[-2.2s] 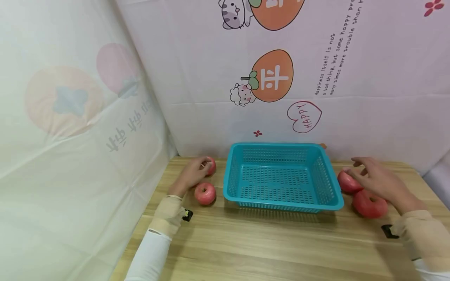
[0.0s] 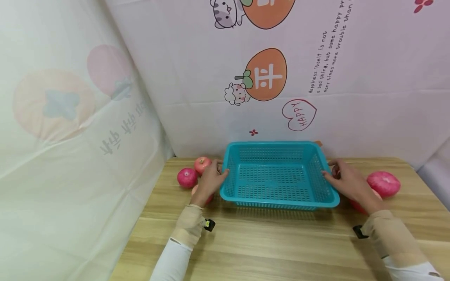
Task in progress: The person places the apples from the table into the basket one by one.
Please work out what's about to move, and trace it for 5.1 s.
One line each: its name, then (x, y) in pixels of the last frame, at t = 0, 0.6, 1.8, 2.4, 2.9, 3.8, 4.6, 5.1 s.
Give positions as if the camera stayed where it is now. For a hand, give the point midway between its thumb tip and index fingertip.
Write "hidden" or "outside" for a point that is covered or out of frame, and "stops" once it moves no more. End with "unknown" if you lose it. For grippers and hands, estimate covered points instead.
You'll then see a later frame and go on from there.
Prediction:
turquoise plastic basket: (277, 175) (277, 175) (277, 178) (277, 179) (278, 182) (279, 187) (279, 191) (279, 193)
left hand: (231, 165) (231, 166) (230, 167) (230, 171) (229, 173) (229, 178) (229, 182) (229, 183)
right hand: (330, 169) (330, 169) (330, 171) (330, 173) (331, 176) (334, 182) (336, 186) (336, 187)

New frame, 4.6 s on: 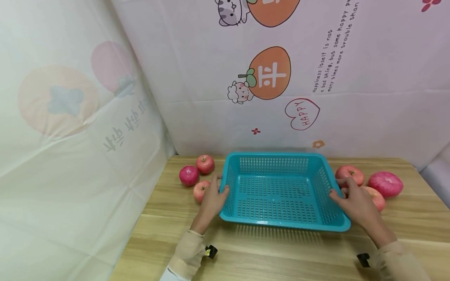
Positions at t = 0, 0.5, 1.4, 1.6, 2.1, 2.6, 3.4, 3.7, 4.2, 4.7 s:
right hand: (338, 186) (338, 187) (338, 186) (340, 185) (347, 184) (356, 186) (364, 190) (363, 192) stops

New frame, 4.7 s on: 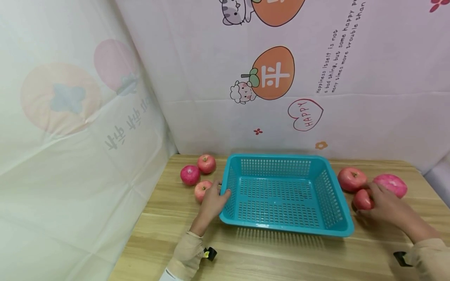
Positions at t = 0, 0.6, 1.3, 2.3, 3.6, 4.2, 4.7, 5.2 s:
red apple: (368, 201) (368, 201) (369, 200) (368, 193) (361, 179) (358, 176) (353, 173) (347, 172)
right hand: (366, 198) (366, 198) (366, 197) (365, 193) (360, 179) (356, 175) (352, 172) (345, 171)

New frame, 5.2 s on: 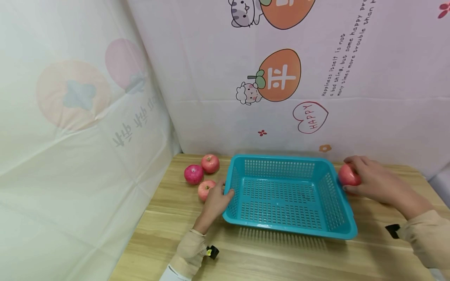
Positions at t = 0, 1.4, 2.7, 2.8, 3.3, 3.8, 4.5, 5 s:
red apple: (351, 176) (333, 170) (317, 167) (316, 167) (311, 167) (303, 167) (293, 167) (288, 169)
right hand: (349, 175) (330, 169) (314, 167) (313, 167) (308, 168) (300, 169) (291, 170) (286, 171)

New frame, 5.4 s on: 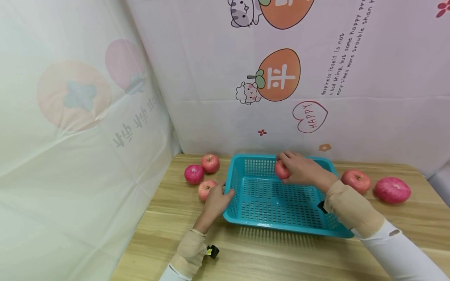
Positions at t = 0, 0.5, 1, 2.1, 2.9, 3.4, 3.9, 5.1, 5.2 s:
red apple: (285, 169) (281, 170) (276, 171) (267, 172) (262, 174) (259, 174) (255, 175) (249, 180) (249, 180)
right hand: (283, 172) (279, 173) (275, 174) (266, 175) (260, 176) (258, 176) (254, 177) (247, 183) (247, 183)

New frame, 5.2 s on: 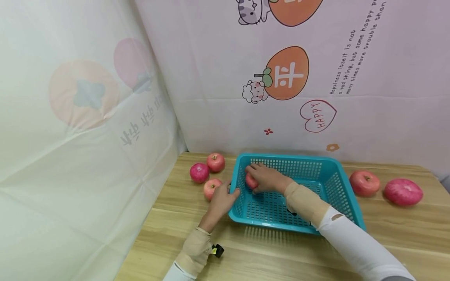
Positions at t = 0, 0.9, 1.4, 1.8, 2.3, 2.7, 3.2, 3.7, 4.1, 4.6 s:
right hand: (253, 182) (253, 183) (253, 182) (253, 180) (257, 177) (263, 176) (268, 174) (276, 173) (281, 172) (292, 167)

